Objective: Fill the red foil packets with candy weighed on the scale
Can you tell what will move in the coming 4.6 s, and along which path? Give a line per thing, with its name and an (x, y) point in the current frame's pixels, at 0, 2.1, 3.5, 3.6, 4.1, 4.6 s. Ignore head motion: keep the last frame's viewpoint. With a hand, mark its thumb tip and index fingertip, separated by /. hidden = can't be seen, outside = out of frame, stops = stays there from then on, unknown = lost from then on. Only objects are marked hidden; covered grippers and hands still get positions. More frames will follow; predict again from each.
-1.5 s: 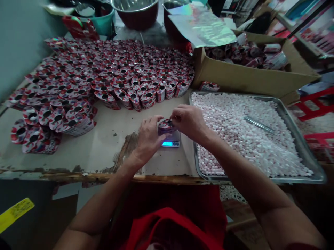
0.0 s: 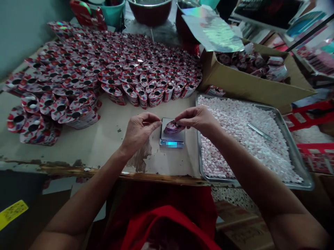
red foil candy packet: (173, 128) outside outside stops
left hand: (163, 123)/(160, 123) outside (65, 146)/(57, 136) (84, 146)/(79, 139) (156, 131)/(151, 110) (169, 134)/(167, 115)
right hand: (175, 123)/(174, 121) (153, 129)/(155, 128) (178, 129)/(179, 127) (191, 127)/(190, 126) (201, 123)/(204, 122) (183, 120)/(180, 121)

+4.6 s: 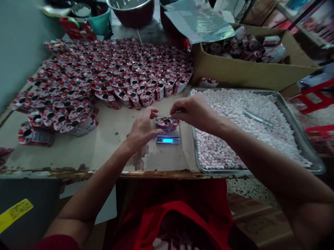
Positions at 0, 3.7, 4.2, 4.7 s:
red foil candy packet: (167, 124) hidden outside outside
red foil candy packet: (35, 135) (35, 135) (23, 117) (27, 119)
right hand: (173, 116)/(170, 117) (232, 121)/(234, 123) (185, 116)/(188, 116) (220, 111)/(220, 110)

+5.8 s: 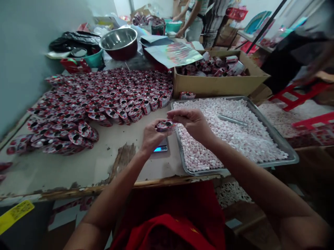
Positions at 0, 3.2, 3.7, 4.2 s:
red foil candy packet: (165, 127) outside hidden hidden
left hand: (175, 131)/(168, 122) outside unknown

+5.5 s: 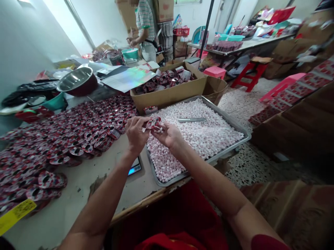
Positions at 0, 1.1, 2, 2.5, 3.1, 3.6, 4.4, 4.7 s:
red foil candy packet: (155, 126) (118, 163) (117, 161) outside outside outside stops
red foil candy packet: hidden hidden hidden hidden (50, 182) (113, 161) (118, 161) (118, 161)
left hand: (149, 126)/(150, 121) (73, 179)/(69, 176) (119, 164)/(109, 152) outside outside unknown
right hand: (163, 124)/(159, 122) (130, 145)/(125, 143) (112, 157)/(110, 154) unknown

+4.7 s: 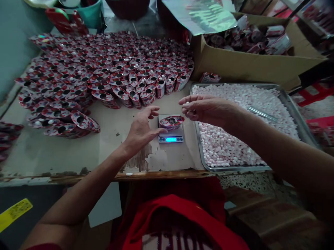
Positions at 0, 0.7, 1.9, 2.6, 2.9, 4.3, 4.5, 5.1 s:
red foil candy packet: (171, 123) (234, 98) (175, 120) (169, 126) (169, 126) (175, 119) (173, 123) (171, 123)
left hand: (165, 130)/(159, 109) (217, 100)/(229, 94) (177, 125)/(170, 111) (135, 100)/(124, 88) (138, 107)/(125, 90) (180, 123)/(171, 113) (174, 127)/(165, 112) (152, 111)/(145, 100)
right hand: (180, 106)/(183, 105) (244, 96)/(237, 97) (235, 99)/(242, 90) (206, 99)/(202, 95) (192, 99)/(190, 96) (248, 94)/(249, 87) unknown

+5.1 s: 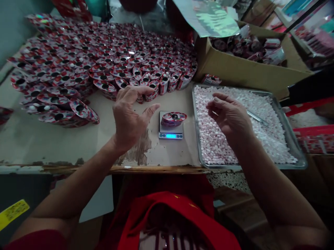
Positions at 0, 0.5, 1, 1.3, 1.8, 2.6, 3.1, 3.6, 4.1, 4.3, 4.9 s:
red foil candy packet: (173, 119) (173, 119) (191, 112) (214, 106) (196, 102) (174, 119) stops
left hand: (157, 105)/(152, 93) (164, 121)/(160, 102) (187, 115)/(193, 110) (210, 113)/(216, 112) (198, 109)/(188, 97) (152, 114)/(147, 104) (155, 115)/(151, 105) (163, 121)/(160, 110) (144, 129)/(141, 126) (139, 157)/(133, 152) (129, 157)/(129, 158)
right hand: (212, 100)/(214, 96) (214, 102)/(215, 101) (214, 109)/(212, 112) (213, 111)/(219, 107) (212, 114)/(214, 110) (203, 100)/(203, 102) (195, 100)/(197, 100) (175, 113)/(173, 110) (172, 117)/(178, 116) (184, 105)/(188, 103) (173, 114)/(175, 115)

